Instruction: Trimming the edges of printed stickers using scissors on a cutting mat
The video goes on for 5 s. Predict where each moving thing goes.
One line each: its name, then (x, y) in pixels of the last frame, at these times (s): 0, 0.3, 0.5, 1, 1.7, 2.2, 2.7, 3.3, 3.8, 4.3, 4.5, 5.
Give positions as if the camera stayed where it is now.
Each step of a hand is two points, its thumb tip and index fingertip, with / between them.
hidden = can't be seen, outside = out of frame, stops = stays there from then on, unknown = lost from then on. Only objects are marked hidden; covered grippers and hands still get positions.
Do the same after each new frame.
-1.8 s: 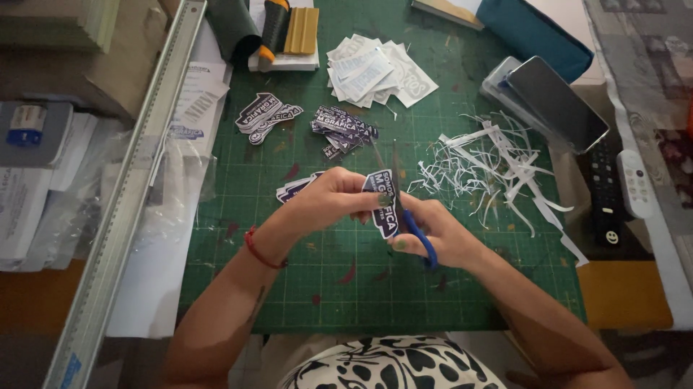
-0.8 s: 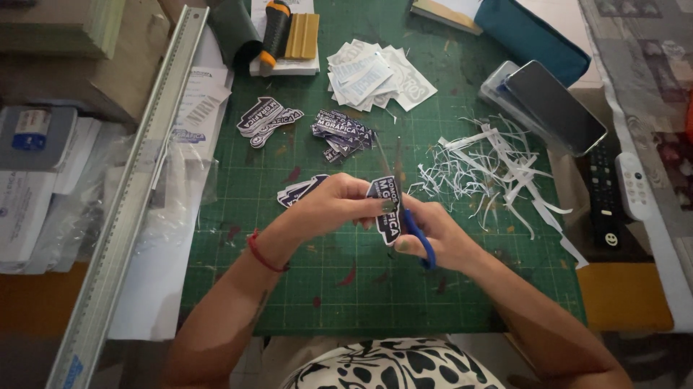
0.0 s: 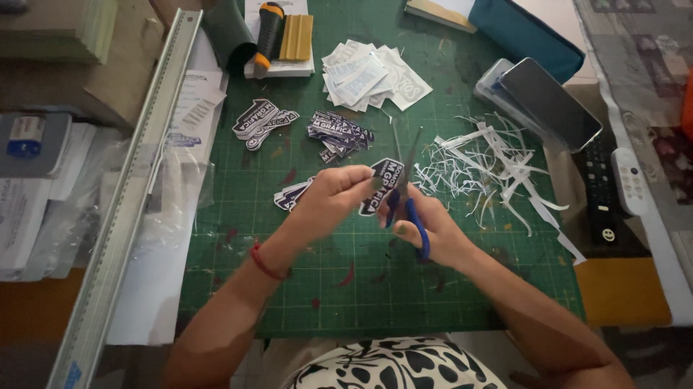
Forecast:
blue-handled scissors: (402, 194) (402, 194) (401, 194) (399, 195) (392, 203) (388, 206) (387, 206) (387, 206) (388, 205) (392, 203) (406, 196) (397, 201)
purple printed sticker: (382, 185) (383, 186) (378, 182) (375, 172) (370, 177) (364, 181) (364, 184) (366, 185) (368, 188) (371, 184) (379, 176) (367, 173)
left hand: (378, 187)/(381, 200) (375, 187)/(374, 202) (369, 183)/(371, 196) (364, 178)/(375, 181) (369, 179)/(364, 191) (359, 183)/(358, 193) (359, 188)/(355, 199) (364, 191)/(358, 202) (366, 194)/(361, 204) (368, 190)/(371, 193) (372, 193)/(382, 180) (366, 175)/(364, 199)
right hand: (383, 226)/(378, 210) (381, 230)/(381, 215) (382, 228)/(380, 213) (383, 230)/(380, 215) (377, 237)/(375, 222) (379, 246)/(377, 233) (376, 249)/(374, 234) (378, 246)/(372, 231) (380, 241)/(376, 229) (383, 238)/(381, 227) (388, 230)/(385, 216) (380, 243)/(378, 221)

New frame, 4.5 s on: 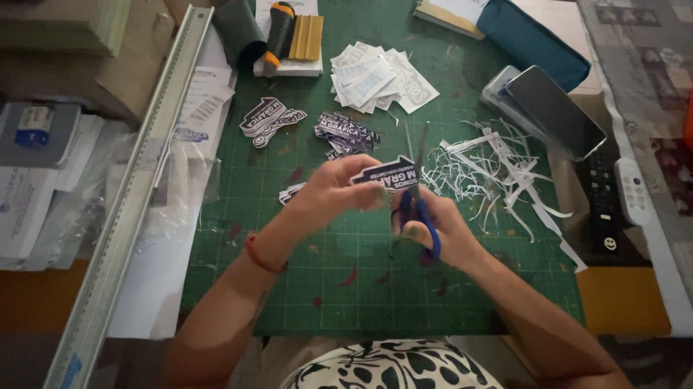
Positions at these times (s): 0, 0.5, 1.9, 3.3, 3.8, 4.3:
blue-handled scissors: (414, 197) (404, 202) (399, 202) (407, 197) (395, 207) (395, 210)
purple printed sticker: (388, 176) (376, 173) (375, 175) (381, 160) (385, 151) (386, 156)
left hand: (380, 193)/(390, 181) (375, 174)/(371, 199) (376, 178)/(354, 196) (383, 182)/(376, 197) (366, 164)/(372, 181) (371, 166)/(368, 185)
right hand: (395, 230)/(392, 217) (386, 242)/(384, 221) (389, 239)/(387, 228) (392, 235)/(391, 219) (381, 242)/(385, 229) (380, 251)/(377, 229)

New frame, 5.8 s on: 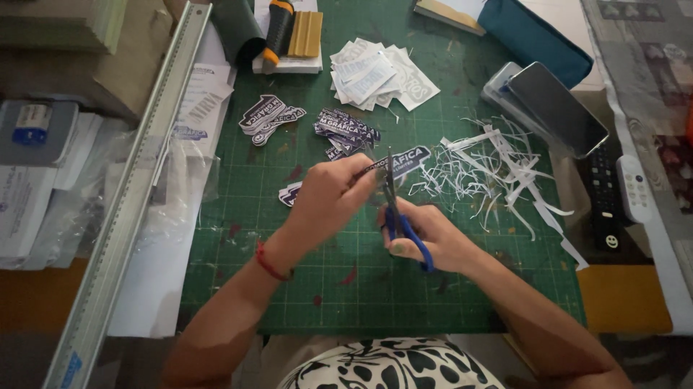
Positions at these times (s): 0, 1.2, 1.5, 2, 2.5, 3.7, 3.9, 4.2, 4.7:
blue-handled scissors: (394, 210) (396, 205) (405, 203) (407, 201) (407, 198) (411, 198) stops
left hand: (378, 175)/(371, 187) (383, 179)/(377, 191) (387, 187)/(381, 208) (388, 187)/(383, 204) (394, 189)/(394, 209) (397, 193)/(401, 209) (394, 192)/(398, 210) (393, 193)/(395, 211) (402, 196)/(398, 218)
right hand: (383, 248)/(381, 234) (384, 246)/(378, 226) (395, 243)/(384, 222) (399, 243)/(386, 228) (387, 238)/(382, 217) (390, 237)/(389, 218) (397, 233)/(391, 216) (395, 232)/(394, 219) (394, 228)/(398, 218)

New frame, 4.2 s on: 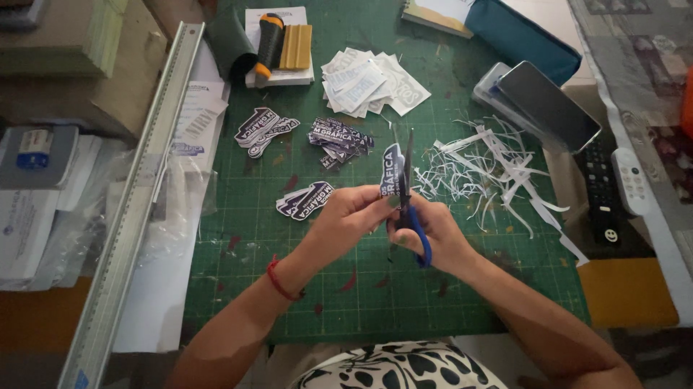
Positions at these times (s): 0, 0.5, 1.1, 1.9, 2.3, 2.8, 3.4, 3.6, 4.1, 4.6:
blue-handled scissors: (405, 202) (407, 202) (409, 196) (393, 211) (393, 212) (394, 212) (394, 212) (393, 212) (388, 218) (390, 218)
purple printed sticker: (392, 173) (394, 175) (392, 169) (380, 180) (380, 181) (383, 183) (383, 184) (382, 184) (366, 193) (369, 196)
left hand: (385, 199)/(389, 217) (394, 201)/(391, 223) (384, 194)/(392, 197) (377, 185)/(378, 198) (382, 184)/(381, 198) (383, 186)/(384, 200) (383, 187)/(384, 200) (382, 185)/(384, 203) (369, 191)/(364, 206) (370, 195)/(369, 211)
right hand: (389, 237)/(388, 224) (388, 233)/(392, 223) (392, 228)/(395, 217) (372, 246)/(374, 228) (375, 249)/(374, 227) (375, 248)/(373, 230) (376, 250)/(373, 229) (378, 246)/(376, 229) (378, 255)/(379, 244) (384, 257)/(384, 244)

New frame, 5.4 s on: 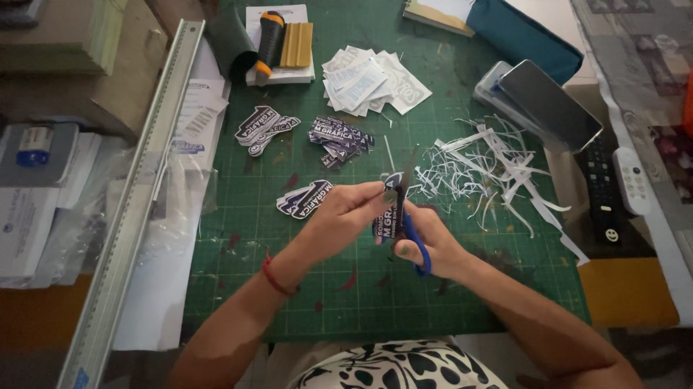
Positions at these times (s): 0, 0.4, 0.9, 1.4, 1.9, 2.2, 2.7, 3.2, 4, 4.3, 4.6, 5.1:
purple printed sticker: (389, 210) (390, 211) (391, 211) (382, 184) (378, 181) (378, 181) (371, 179) (365, 186) stops
left hand: (387, 199)/(397, 214) (387, 199)/(395, 216) (379, 196)/(389, 211) (378, 181)/(386, 193) (373, 178)/(375, 193) (376, 180)/(377, 196) (366, 178)/(371, 192) (363, 185)/(368, 190) (365, 187)/(367, 195) (365, 186)/(368, 192) (363, 189)/(366, 195) (367, 191)/(371, 198)
right hand: (391, 250)/(375, 227) (388, 251)/(373, 220) (389, 248)/(380, 227) (386, 237)/(384, 223) (381, 241)/(381, 222) (380, 240)/(380, 221) (386, 239)/(390, 229) (383, 250)/(386, 238) (381, 254)/(387, 241) (383, 252)/(388, 240) (385, 251)/(394, 240) (383, 250)/(394, 240)

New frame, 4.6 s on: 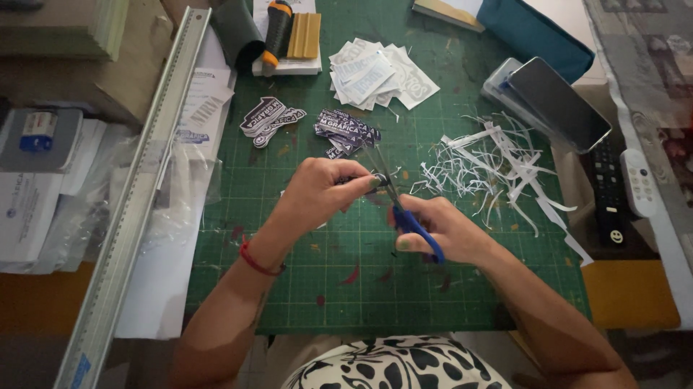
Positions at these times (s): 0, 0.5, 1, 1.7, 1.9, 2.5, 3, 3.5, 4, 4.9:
blue-handled scissors: (398, 207) (398, 207) (401, 214) (400, 219) (402, 215) (418, 191) (435, 184) (408, 196) (397, 203) (396, 203)
purple printed sticker: (372, 183) (374, 186) (370, 194) (367, 198) (366, 193) (380, 205) (397, 176) (378, 158) stops
left hand: (371, 183)/(374, 190) (375, 185)/(379, 193) (373, 196)/(372, 203) (372, 204)/(369, 211) (373, 201)/(373, 201) (383, 215)/(388, 209) (395, 192)/(398, 196) (374, 183)/(375, 185) (379, 179)/(365, 193) (382, 179)/(368, 191)
right hand: (391, 246)/(400, 235) (389, 246)/(400, 236) (394, 254)/(401, 241) (399, 256)/(403, 245) (402, 253)/(404, 243) (403, 215)/(405, 213) (410, 202)/(414, 202) (387, 228)/(391, 212) (384, 240)/(384, 226) (384, 242)/(386, 228)

